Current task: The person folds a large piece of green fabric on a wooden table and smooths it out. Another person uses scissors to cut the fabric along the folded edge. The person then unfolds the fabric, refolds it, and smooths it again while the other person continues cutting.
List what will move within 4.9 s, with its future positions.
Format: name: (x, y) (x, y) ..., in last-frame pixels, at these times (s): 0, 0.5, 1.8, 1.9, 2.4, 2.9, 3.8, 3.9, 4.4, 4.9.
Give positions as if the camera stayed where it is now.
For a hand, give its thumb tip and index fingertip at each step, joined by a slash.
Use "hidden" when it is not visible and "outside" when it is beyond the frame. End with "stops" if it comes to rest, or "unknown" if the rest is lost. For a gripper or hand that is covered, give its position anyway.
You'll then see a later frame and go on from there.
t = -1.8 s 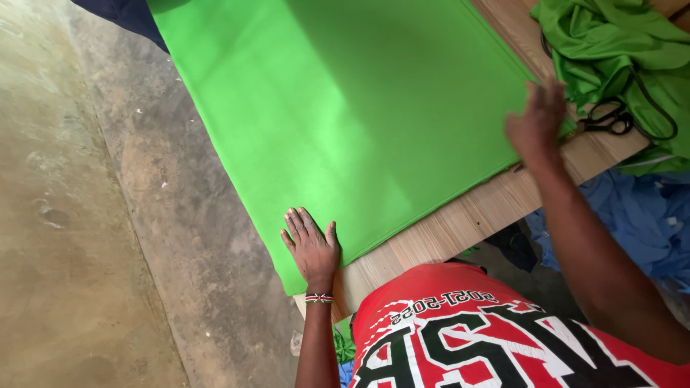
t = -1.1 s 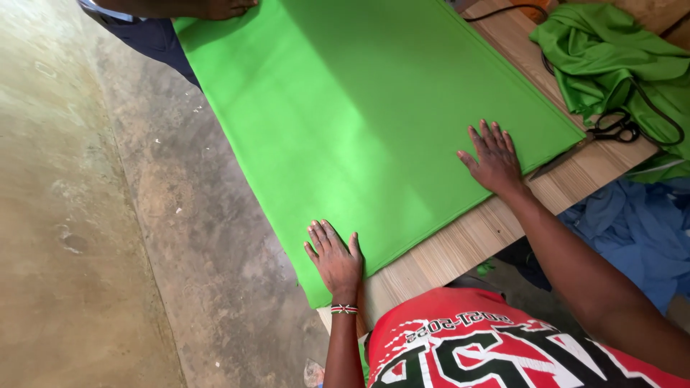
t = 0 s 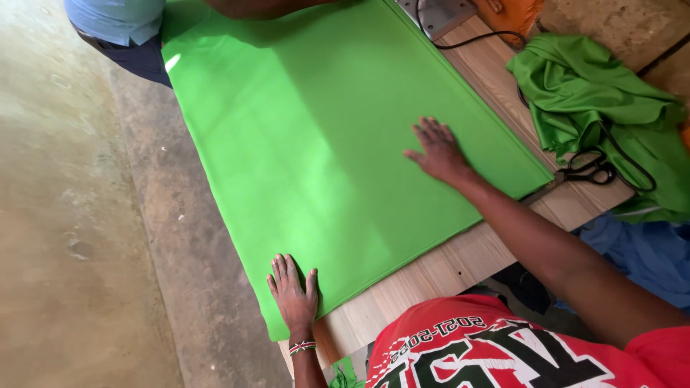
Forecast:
left hand: (311, 272)/(287, 256) (289, 287)/(264, 286) (281, 294)/(258, 294) stops
right hand: (406, 152)/(414, 125) (455, 138)/(471, 116) (457, 143)/(470, 121) stops

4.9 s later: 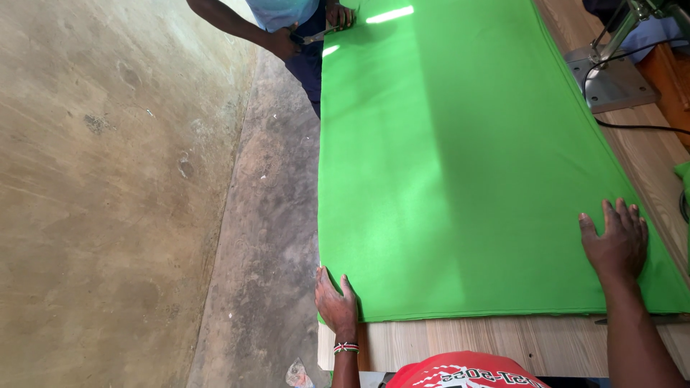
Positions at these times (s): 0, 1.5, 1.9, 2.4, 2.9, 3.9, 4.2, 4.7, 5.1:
left hand: (341, 278)/(322, 268) (341, 277)/(322, 267) (341, 278)/(322, 267) (341, 278)/(322, 268) (343, 279)/(321, 269) (344, 277)/(324, 267) (344, 277)/(326, 268) (344, 278)/(324, 268) (414, 279)/(387, 271)

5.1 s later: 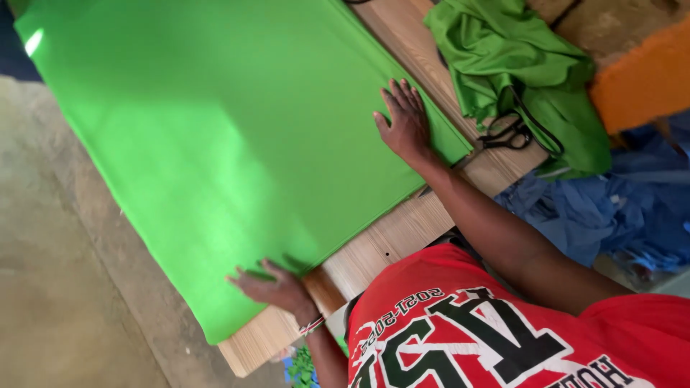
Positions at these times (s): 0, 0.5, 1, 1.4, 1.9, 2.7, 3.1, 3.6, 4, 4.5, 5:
left hand: (262, 263)/(235, 271) (301, 239)/(269, 245) stops

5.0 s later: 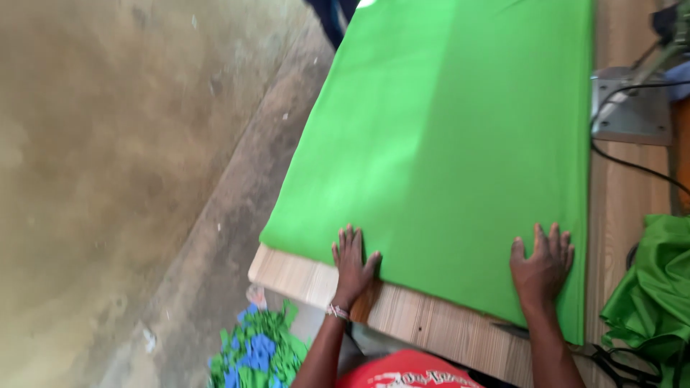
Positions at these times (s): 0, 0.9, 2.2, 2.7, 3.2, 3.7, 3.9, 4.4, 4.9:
large green fabric sheet: (297, 54) (179, 201) (230, 271) (242, 226) (236, 216) (250, 214) (253, 187) (247, 190) (232, 183)
left hand: (376, 255)/(359, 232) (97, 262)/(148, 235) (192, 278)/(198, 254) (189, 273)/(197, 257) (186, 252)/(192, 243) (199, 236)/(204, 231) (205, 237)/(209, 235) (183, 242)/(185, 242) (176, 219)/(190, 215)
right hand: (520, 244)/(538, 230) (240, 194)/(254, 184) (222, 239)/(227, 237) (232, 271)/(241, 269) (225, 289)/(239, 276) (230, 298)/(244, 282) (198, 288)/(213, 275) (190, 270)/(202, 263) (150, 279)/(160, 288)

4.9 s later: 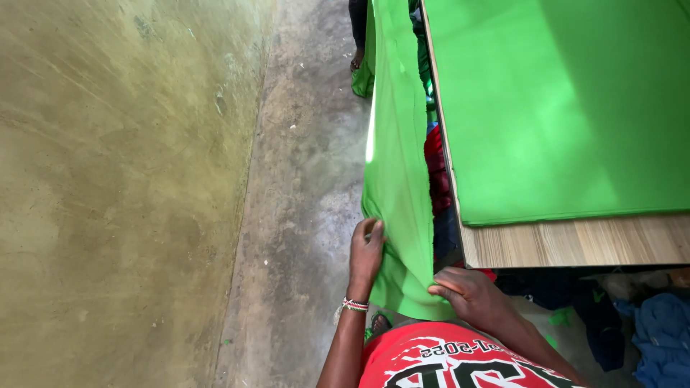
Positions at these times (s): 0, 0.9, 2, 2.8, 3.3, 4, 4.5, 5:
large green fabric sheet: (399, 172) (402, 154) (380, 144) (379, 185) (374, 198) (380, 202) (380, 184) (382, 171)
left hand: (380, 223)/(376, 218) (379, 223)/(378, 213) (409, 236)/(414, 241) (401, 254)/(405, 253) (397, 263)/(401, 259) (392, 274)/(399, 269) (391, 287)/(398, 282) (379, 289)/(389, 282)
right hand: (431, 289)/(450, 294) (475, 224)/(471, 220) (422, 249)/(422, 252) (413, 269)/(410, 264) (409, 276)/(405, 272) (403, 287)/(401, 287) (403, 296)/(410, 304) (392, 299)/(402, 307)

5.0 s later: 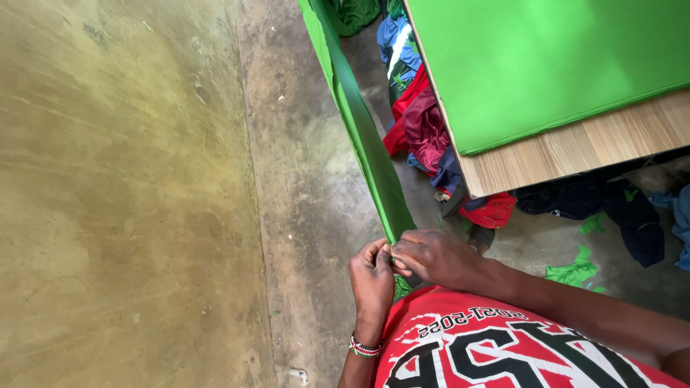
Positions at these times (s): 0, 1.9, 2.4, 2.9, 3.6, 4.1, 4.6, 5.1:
large green fabric sheet: (361, 129) (152, 155) (206, 129) (404, 80) outside outside outside outside
right hand: (397, 255)/(409, 260) (391, 249)/(379, 251) (447, 207)/(445, 204) (636, 134)/(636, 134) outside outside outside outside

